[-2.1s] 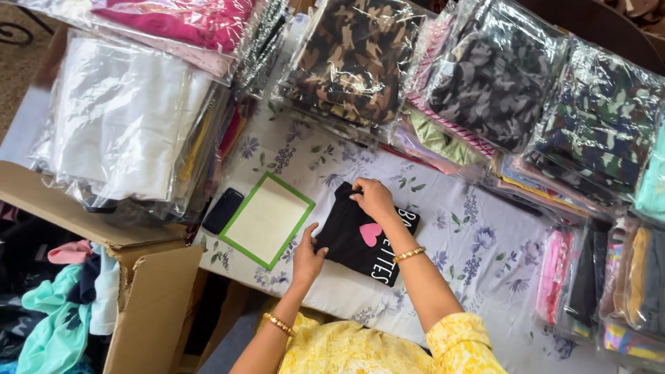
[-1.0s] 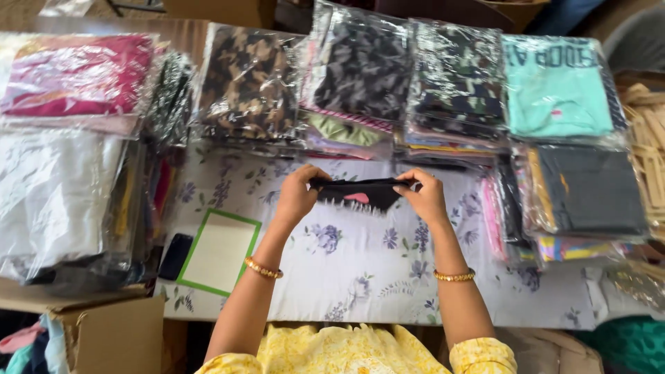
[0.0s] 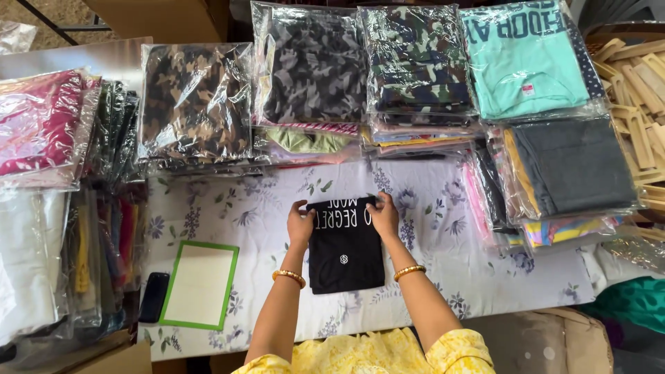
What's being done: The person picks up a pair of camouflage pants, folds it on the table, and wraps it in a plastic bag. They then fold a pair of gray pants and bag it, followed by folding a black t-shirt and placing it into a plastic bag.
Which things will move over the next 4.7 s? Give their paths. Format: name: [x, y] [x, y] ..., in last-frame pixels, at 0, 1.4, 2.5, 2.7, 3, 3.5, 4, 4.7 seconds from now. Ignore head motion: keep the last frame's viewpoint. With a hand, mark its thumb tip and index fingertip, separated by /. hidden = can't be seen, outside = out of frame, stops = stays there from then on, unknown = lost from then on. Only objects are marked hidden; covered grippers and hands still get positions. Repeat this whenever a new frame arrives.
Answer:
clear plastic bag: hidden hidden hidden hidden [519, 348] [407, 283] [380, 258] [355, 263]
left hand: [313, 210]/[305, 202] [325, 300]/[318, 269] [312, 340]/[310, 315] [315, 333]/[314, 310] [320, 325]/[321, 303] [331, 298]/[337, 289] [338, 295]/[315, 258] [325, 222]/[329, 219]
right hand: [367, 205]/[378, 192] [363, 288]/[365, 259] unknown

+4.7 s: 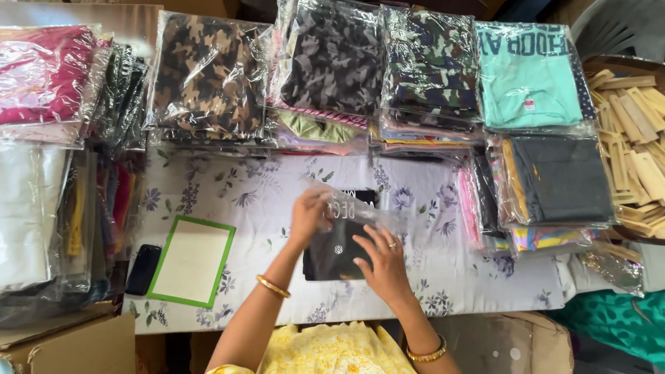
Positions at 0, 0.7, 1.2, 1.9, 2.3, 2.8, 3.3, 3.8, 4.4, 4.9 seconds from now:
black printed t-shirt: [341, 237] [346, 235] [343, 231] [382, 236] [381, 234] [424, 227] [443, 240] [426, 241] [420, 248] [379, 243]
clear plastic bag: [351, 243] [325, 240] [291, 232] [293, 232] [291, 233] [270, 264] [304, 224] [305, 228] [302, 219] [310, 219]
left hand: [326, 199]/[331, 197] [316, 261]/[304, 224] [284, 270]/[280, 228] [285, 266]/[285, 225] [300, 285]/[305, 255] [314, 246]/[308, 249] [327, 253]/[328, 225] [356, 251]/[348, 249] [343, 244]/[337, 243] [341, 245]/[349, 234]
right hand: [356, 262]/[357, 241] [381, 237]/[392, 229] [363, 243]/[378, 233] [384, 253]/[381, 236] [379, 254]/[381, 238] [432, 244]/[436, 231] [454, 260]/[458, 247] [439, 261]/[443, 247] [433, 267]/[435, 251] [397, 266]/[398, 250]

